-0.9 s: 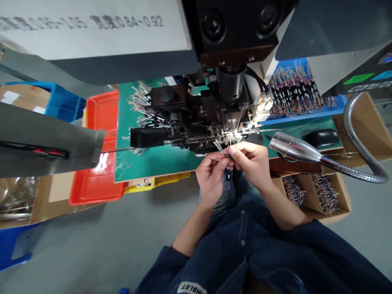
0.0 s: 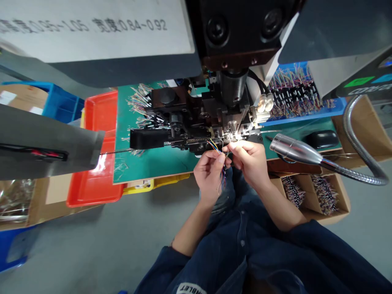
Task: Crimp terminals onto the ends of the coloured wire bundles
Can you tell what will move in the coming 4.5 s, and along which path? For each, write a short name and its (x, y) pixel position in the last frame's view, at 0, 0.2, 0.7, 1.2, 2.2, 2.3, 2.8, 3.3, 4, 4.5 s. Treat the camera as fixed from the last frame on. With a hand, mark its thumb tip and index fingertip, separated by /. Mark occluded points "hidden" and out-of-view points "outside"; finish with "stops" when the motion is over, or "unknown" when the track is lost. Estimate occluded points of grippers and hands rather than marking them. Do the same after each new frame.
left hand: (222, 155)/(221, 157) (221, 155)/(221, 158) (223, 161)/(224, 164) (218, 156)/(216, 159) (217, 154)/(216, 157) (217, 154)/(217, 158) (226, 159)/(223, 165) (224, 158)/(223, 162) (219, 155)/(220, 158) (222, 153)/(222, 158)
right hand: (227, 143)/(223, 151) (227, 143)/(222, 151) (222, 151)/(223, 163) (224, 143)/(218, 153) (223, 140)/(216, 148) (223, 141)/(216, 148) (225, 151)/(224, 165) (229, 147)/(221, 157) (228, 142)/(220, 152) (224, 145)/(219, 149)

